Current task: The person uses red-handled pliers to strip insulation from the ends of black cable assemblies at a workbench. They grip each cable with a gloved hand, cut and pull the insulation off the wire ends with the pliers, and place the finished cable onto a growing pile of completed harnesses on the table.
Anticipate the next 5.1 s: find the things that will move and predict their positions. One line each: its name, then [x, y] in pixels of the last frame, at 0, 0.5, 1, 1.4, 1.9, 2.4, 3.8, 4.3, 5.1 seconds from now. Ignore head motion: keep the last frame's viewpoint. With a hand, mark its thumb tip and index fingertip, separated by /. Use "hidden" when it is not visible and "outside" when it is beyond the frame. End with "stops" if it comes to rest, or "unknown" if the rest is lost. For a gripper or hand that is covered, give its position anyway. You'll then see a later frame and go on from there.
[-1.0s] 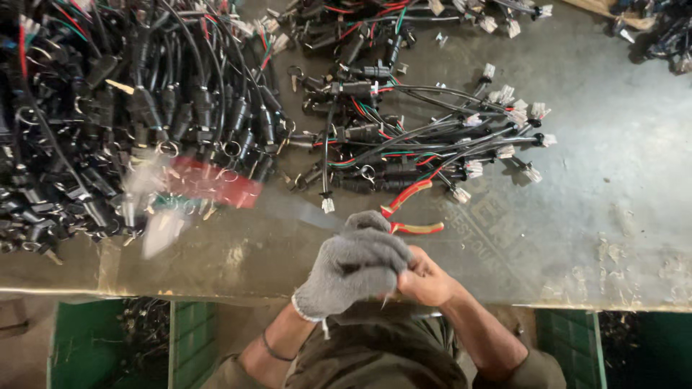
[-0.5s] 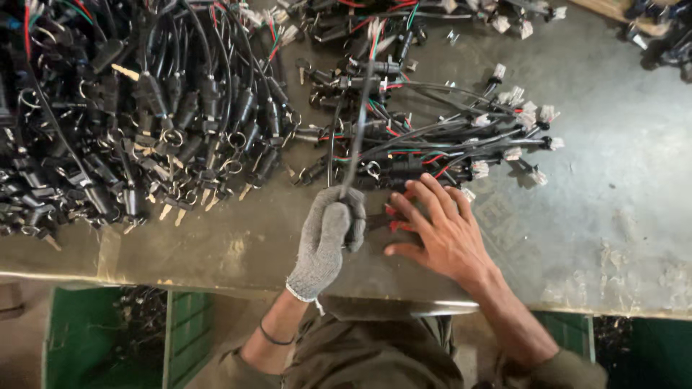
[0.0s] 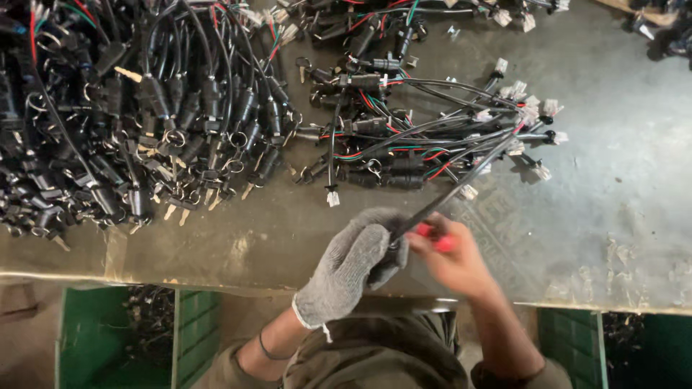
red-handled pliers: [426, 236] [415, 241] [416, 248] [410, 252] [412, 254] [407, 254] [415, 210] stops
black ignition switch cable with white connector: [427, 211] [418, 232] [419, 207] [424, 204] [426, 209] [403, 237] [298, 65] stops
black ignition switch cable with white connector: [407, 135] [407, 135] [407, 135] [407, 135] [407, 135] [407, 135] [425, 155] [454, 240] [350, 247]
left hand: [379, 236]/[400, 226] [395, 280]/[393, 218] [382, 259]/[381, 215] [376, 255]/[381, 213] [376, 258]/[385, 219] [392, 283]/[397, 229] [378, 204]/[374, 180] [384, 244]/[402, 226] [363, 246]/[380, 241]
right hand: [417, 238]/[416, 216] [407, 247]/[407, 228] [408, 253]/[419, 238] [399, 258]/[408, 242] [400, 258]/[416, 248] [377, 248]/[394, 239] [475, 145]/[491, 124] [468, 244]/[438, 243] [398, 252]/[403, 226]

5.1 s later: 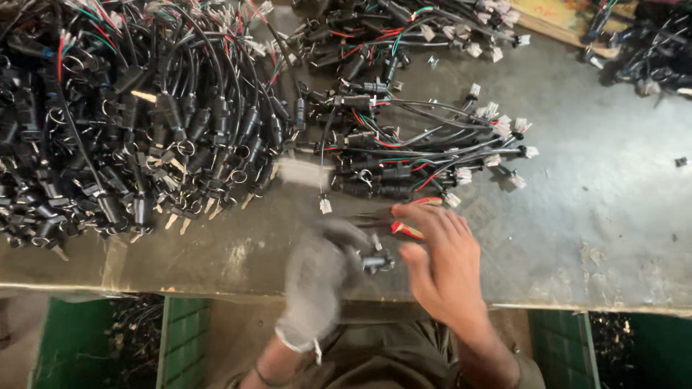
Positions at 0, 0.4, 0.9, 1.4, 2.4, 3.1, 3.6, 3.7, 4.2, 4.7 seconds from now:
red-handled pliers: [400, 221] [400, 221] [400, 221] [400, 221] [400, 221] [397, 220] [412, 243] [409, 234] [401, 237] [395, 239]
black ignition switch cable with white connector: [344, 243] [454, 286] [331, 206] [334, 226] [334, 252] [348, 168] [406, 200] [408, 200] [406, 207] [396, 197]
left hand: [355, 250]/[371, 247] [426, 317]/[434, 292] [372, 234]/[370, 220] [393, 255]/[383, 220] [384, 291]/[397, 268] [348, 215]/[365, 207] [372, 232]/[388, 218] [364, 227]/[376, 209] [366, 229]/[373, 203] [382, 258]/[362, 207]
right hand: [388, 250]/[391, 228] [574, 237]/[526, 271] [387, 252]/[389, 231] [401, 246]/[394, 226] [400, 275]/[374, 245] [389, 246]/[407, 207] [407, 247]/[404, 233] [411, 245]/[405, 222] [400, 245]/[404, 231] [387, 251]/[393, 229]

